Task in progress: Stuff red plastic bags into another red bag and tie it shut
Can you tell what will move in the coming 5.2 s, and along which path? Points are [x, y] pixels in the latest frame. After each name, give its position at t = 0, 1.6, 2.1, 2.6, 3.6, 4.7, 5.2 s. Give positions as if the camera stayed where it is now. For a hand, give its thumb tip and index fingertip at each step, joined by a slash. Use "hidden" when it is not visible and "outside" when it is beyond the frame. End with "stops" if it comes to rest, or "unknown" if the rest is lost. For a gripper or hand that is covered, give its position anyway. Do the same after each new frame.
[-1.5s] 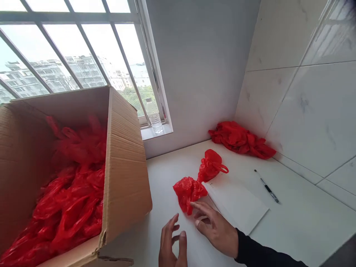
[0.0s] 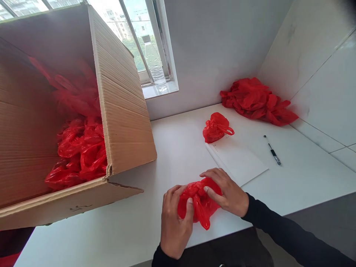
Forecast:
red plastic bag with candy packets: [199, 200] [192, 210] [188, 212] [190, 214] [194, 219] [200, 218] [199, 217]
left hand: [189, 198]/[188, 187] [171, 217]/[168, 216] [175, 215]/[176, 216] [173, 219]/[174, 223] [175, 219]/[177, 204] [179, 216]/[180, 201] [182, 220]/[180, 203]

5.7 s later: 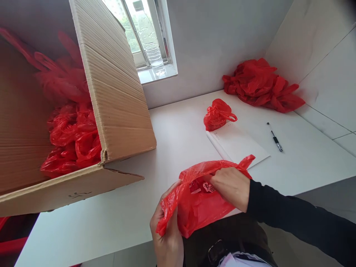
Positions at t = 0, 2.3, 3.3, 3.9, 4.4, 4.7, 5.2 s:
red plastic bag with candy packets: [200, 197] [208, 219] [189, 212] [195, 206] [189, 197] [193, 195] [185, 184]
left hand: [178, 200]/[176, 184] [230, 231]/[223, 222] [193, 194]/[183, 191] [175, 183]/[181, 164] [160, 214]/[161, 191] [176, 203]/[169, 180] [164, 207]/[162, 183]
right hand: [215, 184]/[209, 186] [202, 207]/[187, 184] [195, 196]/[177, 163] [186, 174]/[185, 180] [209, 153]/[204, 157] [200, 162]/[187, 164] [209, 164]/[199, 160]

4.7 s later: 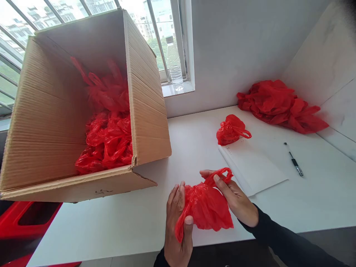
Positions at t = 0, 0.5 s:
red plastic bag with candy packets: [206, 207] [199, 194]
left hand: [188, 212]/[184, 188] [177, 213]/[177, 189]
right hand: [215, 175]/[201, 175] [224, 178]/[213, 172]

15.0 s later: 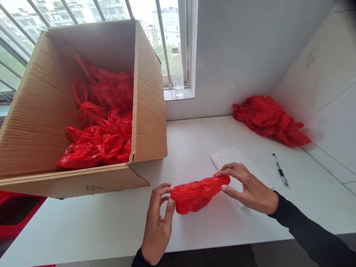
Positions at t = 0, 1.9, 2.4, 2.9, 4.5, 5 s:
red plastic bag with candy packets: [196, 194] [193, 216] [205, 220] [199, 218] [222, 221] [210, 219]
left hand: [172, 197]/[172, 187] [168, 217]/[164, 222] [180, 210]/[176, 220] [174, 210]/[175, 205] [184, 205]/[179, 187] [211, 232]/[214, 207]
right hand: [222, 184]/[218, 178] [215, 208]/[209, 207] unknown

